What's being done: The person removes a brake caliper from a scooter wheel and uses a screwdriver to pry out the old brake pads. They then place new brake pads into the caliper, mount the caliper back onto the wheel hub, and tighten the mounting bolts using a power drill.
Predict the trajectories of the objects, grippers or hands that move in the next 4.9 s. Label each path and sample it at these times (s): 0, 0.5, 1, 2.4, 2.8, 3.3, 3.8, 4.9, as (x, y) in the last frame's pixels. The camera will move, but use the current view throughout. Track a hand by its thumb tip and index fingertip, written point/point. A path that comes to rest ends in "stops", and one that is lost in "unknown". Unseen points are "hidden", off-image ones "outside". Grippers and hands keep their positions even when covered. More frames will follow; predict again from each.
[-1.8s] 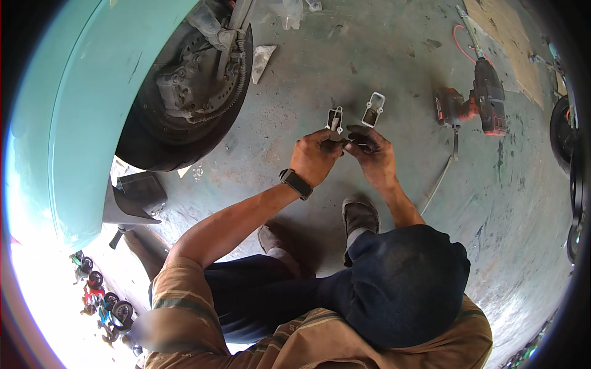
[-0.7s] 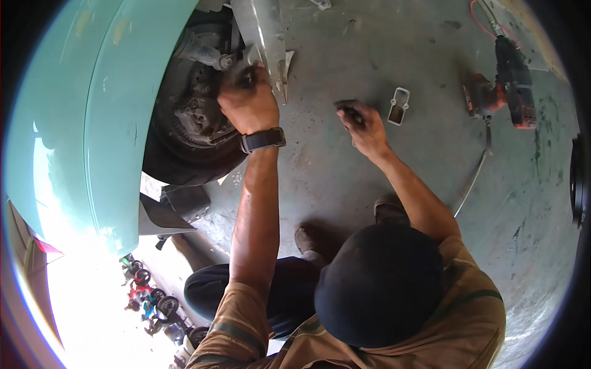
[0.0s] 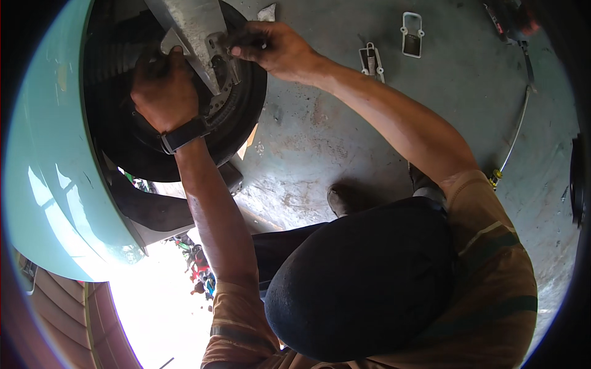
small metal nut: (228, 51) (216, 43) hidden (214, 40) (215, 41) (215, 43) hidden (215, 38)
right hand: (233, 54)/(228, 46) (224, 44)/(221, 33) (229, 49)/(227, 35) (220, 49)/(227, 37) (224, 51)/(227, 36) (220, 48)/(225, 37) (218, 53)/(227, 42) (224, 59)/(220, 37)

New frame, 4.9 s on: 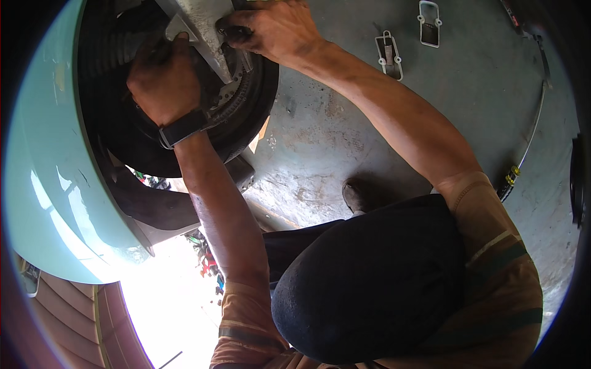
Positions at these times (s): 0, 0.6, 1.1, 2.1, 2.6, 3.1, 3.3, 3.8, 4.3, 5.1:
red and black cordless impact wrench: hidden hidden hidden hidden hidden hidden hidden (514, 46) (416, 12) (411, 6)
left hand: (183, 37)/(161, 38) (184, 37)/(166, 34) (185, 38)/(166, 35) (185, 44)/(163, 38) (189, 39)/(170, 33) (185, 41)/(163, 37) (186, 36)/(169, 32) stops
right hand: (231, 49)/(227, 27) (233, 39)/(233, 25) (229, 41)/(233, 30) (234, 43)/(241, 28) (241, 36)/(249, 24) unknown

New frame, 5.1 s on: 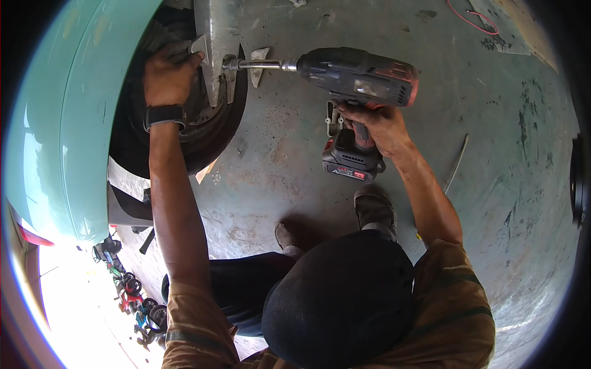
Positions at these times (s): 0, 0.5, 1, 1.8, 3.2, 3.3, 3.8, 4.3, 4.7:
red and black cordless impact wrench: (358, 79) (357, 78) (358, 79) (360, 69) (480, 60) stops
silver rectangular metal cover: (372, 94) (372, 94) (372, 94) (372, 94) (372, 94) (372, 95) (383, 103) (370, 109) (391, 87)
left hand: (201, 55)/(187, 46) (201, 55)/(185, 46) (200, 56)/(186, 46) (194, 53)/(182, 46) (334, 105)/(327, 97) (328, 102)/(323, 96) (314, 121)/(306, 106) (328, 117)/(341, 122) (331, 117)/(324, 113)
right hand: (343, 107)/(342, 101) (342, 106)/(341, 100) (341, 106)/(339, 99) (348, 98)/(344, 87) (382, 104)/(395, 83) (375, 106)/(385, 71) (389, 127)/(382, 85) (374, 128)/(364, 85) (385, 107)/(398, 64)

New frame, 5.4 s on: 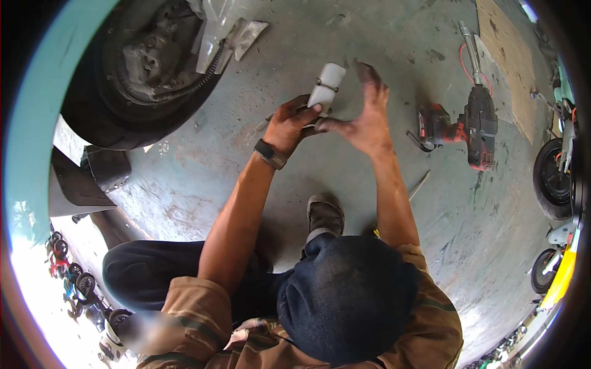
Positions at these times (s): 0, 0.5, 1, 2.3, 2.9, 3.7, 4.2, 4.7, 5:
silver rectangular metal cover: (326, 89) (237, 58) (228, 46) (228, 50) (258, 74) (243, 79) (237, 50) (240, 51) (245, 50)
left hand: (319, 108)/(320, 100) (238, 85)/(213, 74) (224, 72)/(201, 78) (221, 79)/(194, 72) (231, 87)/(211, 78) (227, 82)/(208, 61) (219, 80)/(198, 66) (221, 80)/(199, 64) (225, 80)/(201, 63)
right hand: (325, 114)/(360, 66) (236, 60)/(252, 47) (226, 50)/(236, 46) (215, 65)/(241, 39) (245, 71)/(256, 57) (231, 77)/(244, 60) (227, 47)/(245, 34) (229, 43)/(251, 31) (236, 42)/(259, 30)

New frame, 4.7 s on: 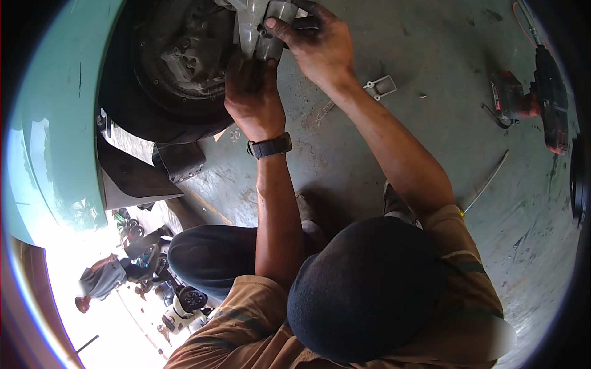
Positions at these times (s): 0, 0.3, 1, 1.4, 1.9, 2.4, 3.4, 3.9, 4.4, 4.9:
silver rectangular metal cover: (380, 89) (380, 89) (380, 89) (364, 89) (310, 56) (275, 30) (304, 67) (272, 27) (268, 29) (274, 28)
silver rectangular metal cover: (274, 32) (279, 30) (345, 131) (352, 138) stops
left hand: (273, 64)/(248, 53) (278, 63)/(249, 51) (351, 129)/(335, 111) (349, 116)/(332, 96) (309, 81)/(297, 74) (278, 57)/(263, 64) (269, 55)/(257, 38) (270, 69)/(236, 50) (277, 59)/(244, 48) (275, 51)/(242, 49)
right hand: (270, 27)/(291, 12) (277, 25)/(300, 9) (356, 149)/(361, 139) (377, 93)/(381, 75) (331, 44)/(329, 37) (285, 28)/(292, 11) (288, 83)/(297, 40) (272, 47)/(287, 29) (270, 44)/(281, 23) (277, 43)/(285, 15)

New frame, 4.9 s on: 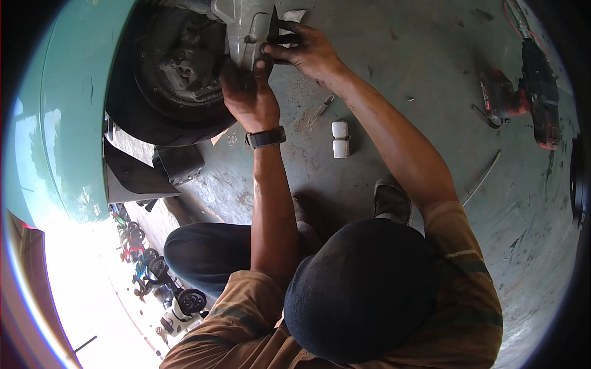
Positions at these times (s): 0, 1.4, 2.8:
silver rectangular metal cover: (256, 41) (246, 48) hidden
left hand: (261, 61)/(231, 59) (259, 59)/(207, 62) (217, 107)/(215, 105)
right hand: (263, 53)/(271, 26) (259, 29)/(267, 17) (394, 146)/(405, 129)

